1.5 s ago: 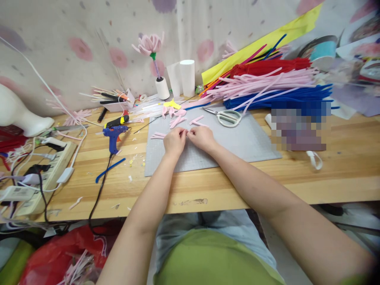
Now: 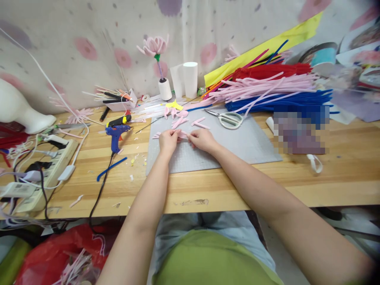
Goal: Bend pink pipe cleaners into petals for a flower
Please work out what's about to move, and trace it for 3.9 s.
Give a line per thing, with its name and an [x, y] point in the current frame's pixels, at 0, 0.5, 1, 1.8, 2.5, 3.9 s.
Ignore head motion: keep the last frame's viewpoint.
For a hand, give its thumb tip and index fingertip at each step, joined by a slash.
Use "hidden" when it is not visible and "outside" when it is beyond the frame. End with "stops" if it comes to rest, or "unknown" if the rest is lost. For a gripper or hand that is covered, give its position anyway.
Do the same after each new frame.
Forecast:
right hand: [187, 135]/[190, 143] [183, 136]/[186, 143] [186, 140]/[190, 145] stops

